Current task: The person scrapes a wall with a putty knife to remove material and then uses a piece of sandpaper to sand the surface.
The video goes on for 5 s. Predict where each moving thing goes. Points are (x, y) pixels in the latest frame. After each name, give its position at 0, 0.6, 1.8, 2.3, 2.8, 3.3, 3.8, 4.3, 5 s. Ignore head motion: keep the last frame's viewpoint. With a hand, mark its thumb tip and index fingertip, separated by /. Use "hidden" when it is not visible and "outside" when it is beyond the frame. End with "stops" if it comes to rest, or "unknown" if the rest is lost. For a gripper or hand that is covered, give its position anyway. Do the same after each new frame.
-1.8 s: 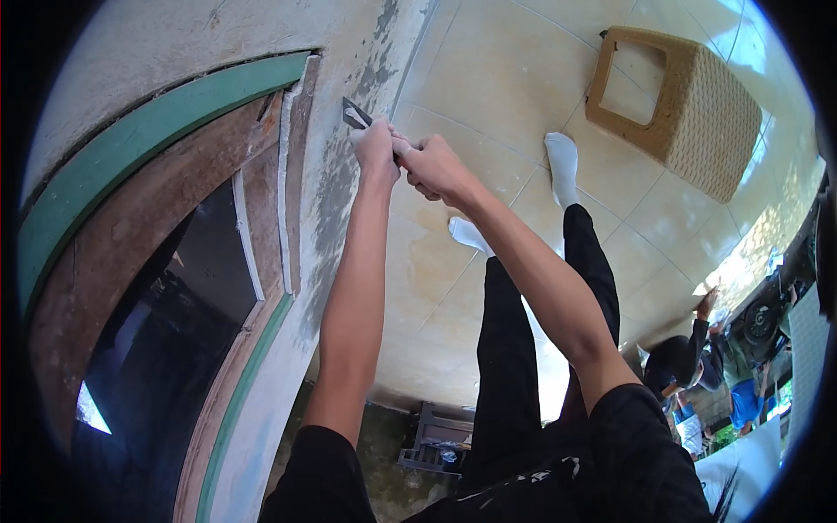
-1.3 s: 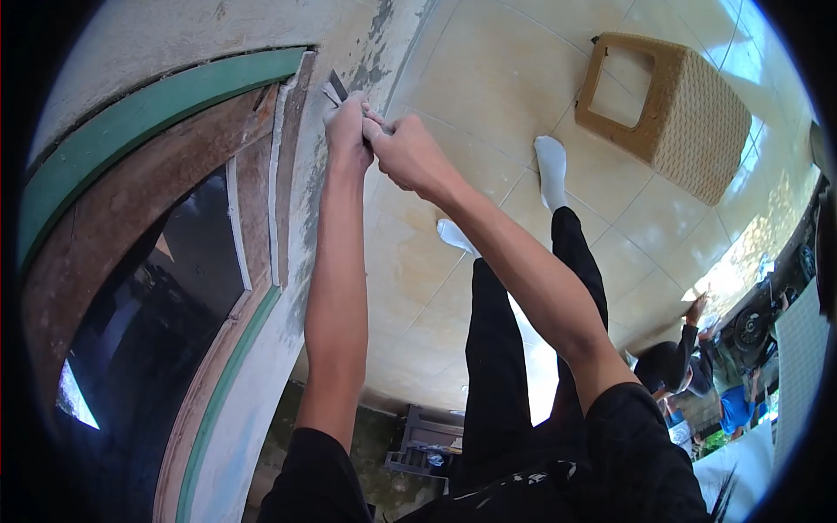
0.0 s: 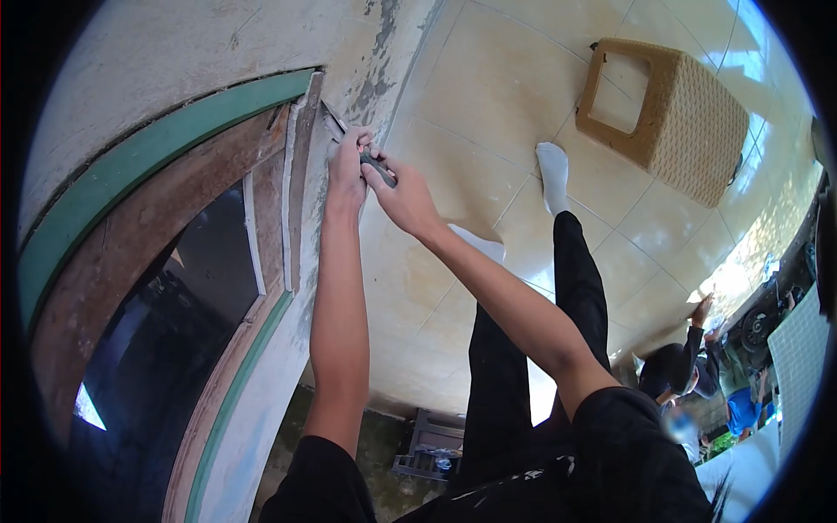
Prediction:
putty knife with black and orange handle: (353, 141) (354, 135) (344, 141) (349, 91) (376, 138) (377, 148) (344, 165) (348, 145) (401, 136)
folded piece of sandpaper: (335, 139) hidden hidden hidden hidden hidden (321, 158) (320, 150) (371, 158)
left hand: (364, 125)/(362, 139) (328, 114)/(360, 129) (319, 127)/(346, 141) (329, 82)/(357, 104) (350, 90)/(367, 115) (356, 98)/(365, 123) (323, 141)/(342, 148) (336, 128)/(348, 136) (381, 144)/(406, 136)
right hand: (369, 173)/(377, 165) (388, 157)/(384, 177) (372, 168)/(369, 188) (379, 135)/(372, 158) (388, 134)/(381, 157) (386, 145)/(380, 167) (363, 189)/(372, 194) (363, 161)/(374, 176) (410, 152)/(417, 165)

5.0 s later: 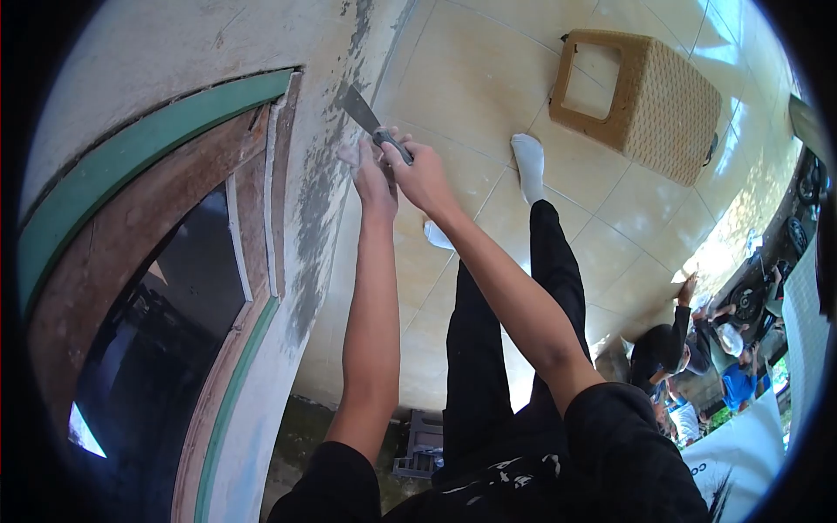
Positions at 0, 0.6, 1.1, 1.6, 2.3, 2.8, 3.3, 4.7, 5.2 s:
putty knife with black and orange handle: (379, 132) (364, 247) (372, 254) (363, 266) (372, 315) (367, 330) (378, 327) (382, 333) (387, 235)
folded piece of sandpaper: (351, 156) (401, 246) (390, 175) (381, 99) (314, 182) (290, 270) (306, 150) (323, 114) (393, 235)
left hand: (360, 141)/(384, 132) (392, 264)/(399, 261) (376, 267)/(389, 237) (365, 270)/(376, 258) (374, 317)/(382, 309) (368, 332)/(375, 324) (379, 328)/(386, 321) (383, 333)/(388, 327) (394, 249)/(400, 232)
right hand: (389, 147)/(396, 159) (379, 266)/(388, 271) (398, 275)/(401, 265) (379, 104)/(379, 90) (318, 184)/(316, 179) (293, 274)/(297, 274) (312, 154)/(313, 150) (322, 113)/(333, 110) (387, 237)/(387, 226)

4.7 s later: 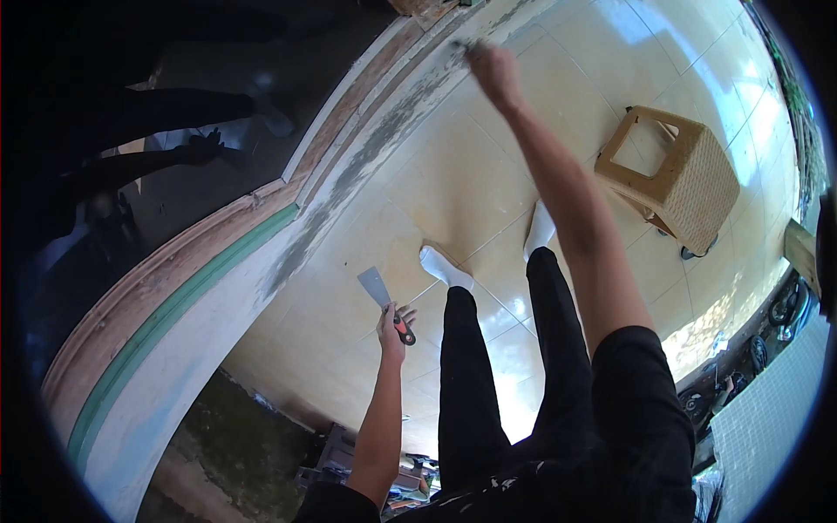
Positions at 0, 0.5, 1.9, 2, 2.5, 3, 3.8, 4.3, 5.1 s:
putty knife with black and orange handle: (387, 306) (473, 183) (402, 185) (384, 185) (365, 164) (368, 160) (373, 152) (377, 154) (495, 117)
folded piece of sandpaper: (464, 51) (491, 179) (373, 188) (363, 177) (343, 168) (345, 165) (351, 164) (391, 146) (464, 117)
left hand: (389, 306)/(395, 303) (478, 198)/(484, 188) (381, 183)/(390, 185) (369, 169)/(384, 177) (360, 146)/(376, 143) (361, 145)/(377, 143) (365, 145)/(378, 141) (369, 143)/(382, 145) (480, 106)/(507, 117)
right hand: (467, 50)/(474, 54) (505, 168)/(497, 165) (401, 202)/(394, 204) (391, 200)/(383, 199) (374, 180)/(367, 181) (381, 172)/(374, 174) (389, 169)/(383, 168) (394, 158)/(387, 163) (518, 131)/(504, 120)

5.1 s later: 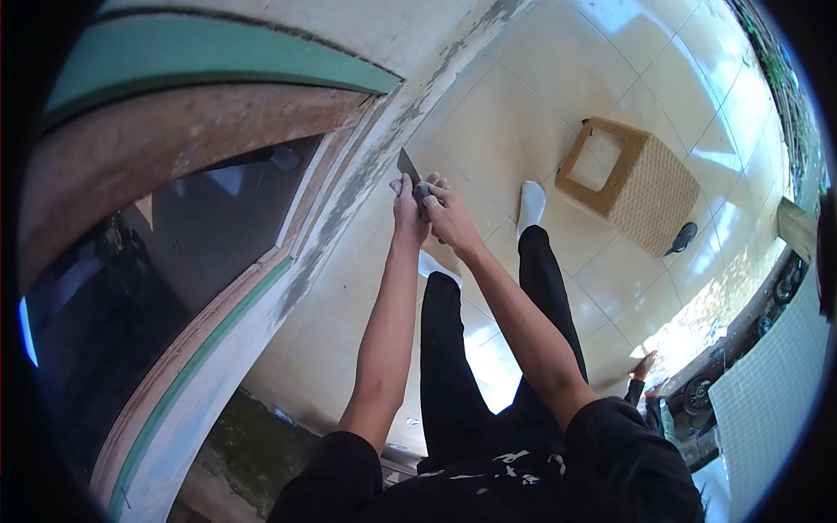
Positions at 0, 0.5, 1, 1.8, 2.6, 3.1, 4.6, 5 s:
putty knife with black and orange handle: (417, 184) (367, 182) (369, 182) (384, 157) (416, 104) (423, 102) (428, 114) (420, 126)
folded piece of sandpaper: (396, 186) (372, 188) (351, 191) (364, 163) (394, 116) (398, 110) (407, 110) (400, 119)
left hand: (407, 175)/(432, 178) (361, 175)/(373, 170) (361, 174)/(374, 168) (374, 146)/(390, 140) (402, 101)/(418, 93) (407, 95)/(424, 90) (413, 98)/(430, 114) (413, 105)/(418, 120)
right hand: (429, 198)/(423, 186) (377, 184)/(375, 188) (379, 187)/(379, 193) (393, 162)/(395, 168) (431, 115)/(428, 118) (445, 108)/(443, 116) (440, 121)/(435, 119) (436, 135)/(426, 135)

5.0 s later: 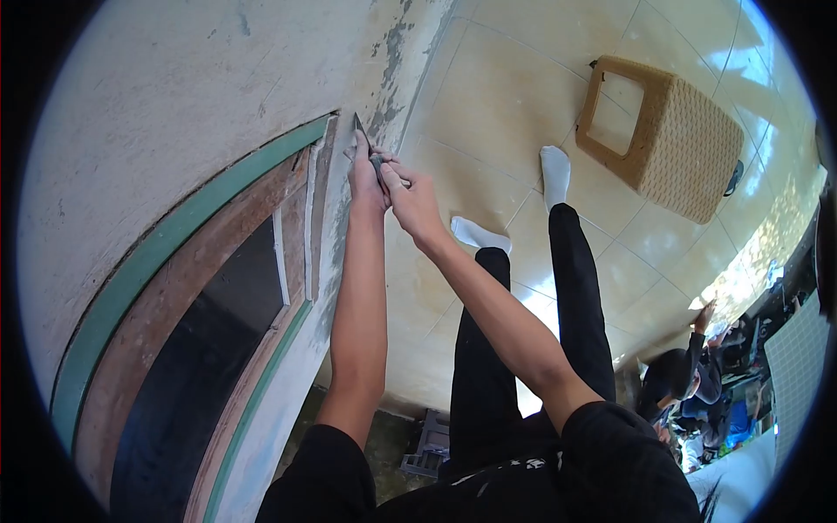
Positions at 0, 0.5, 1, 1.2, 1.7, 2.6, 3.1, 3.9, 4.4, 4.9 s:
putty knife with black and orange handle: (373, 156) (363, 154) (368, 145) (388, 118) (377, 126) (381, 101) (391, 54) (408, 41) (403, 39) (372, 186)
folded piece of sandpaper: (351, 153) (342, 156) (344, 148) (366, 122) hidden hidden hidden hidden hidden hidden
left hand: (359, 131)/(373, 145) (350, 139)/(366, 154) (355, 133)/(371, 140) (377, 110)/(388, 118) (353, 98)/(382, 120) (360, 85)/(384, 103) (371, 35)/(388, 60) (391, 17)/(411, 43) (388, 19)/(406, 46) (346, 168)/(371, 185)
right hand: (388, 168)/(381, 165) (383, 162)/(385, 188) (382, 151)/(379, 174) (397, 124)/(398, 148) (397, 154)/(393, 136) (398, 134)/(399, 127) (402, 84)/(400, 79) (427, 61)/(422, 60) (414, 62)/(411, 61) (390, 201)/(388, 196)

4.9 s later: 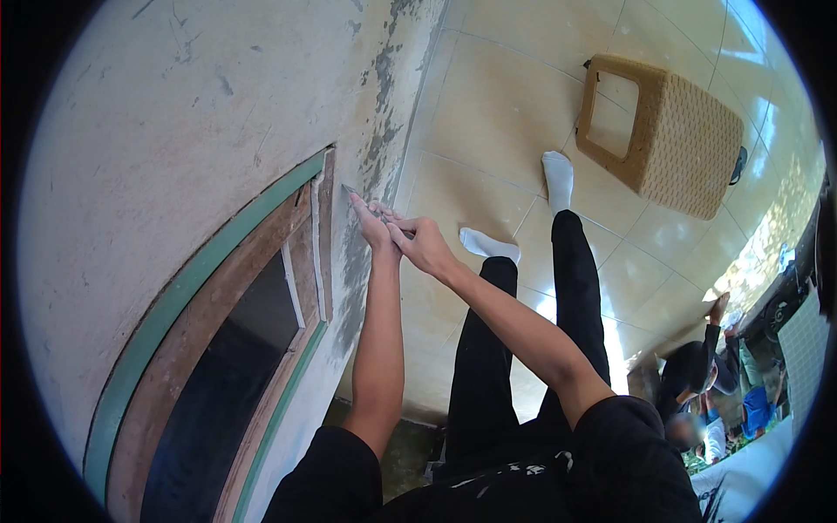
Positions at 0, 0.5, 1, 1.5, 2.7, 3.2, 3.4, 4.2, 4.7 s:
putty knife with black and orange handle: (374, 213) (411, 150) (370, 169) (373, 162) (352, 190) (354, 180) (373, 169) (367, 150) (366, 156)
folded piece of sandpaper: hidden hidden hidden hidden (331, 191) (330, 179) (344, 170) (339, 151) (338, 164)
left hand: (348, 197)/(374, 210) (385, 118)/(416, 137) (348, 152)/(381, 163) (352, 145)/(380, 163) (339, 172)/(353, 178) (335, 162)/(356, 174) (349, 152)/(376, 161) (349, 135)/(372, 145) (352, 138)/(373, 143)
right hand: (391, 227)/(390, 222) (417, 161)/(416, 174) (391, 192)/(391, 193) (399, 182)/(401, 180) (367, 213)/(370, 219) (368, 193)/(377, 219) (390, 179)/(395, 205) (379, 158)/(389, 190) (377, 162)/(374, 178)

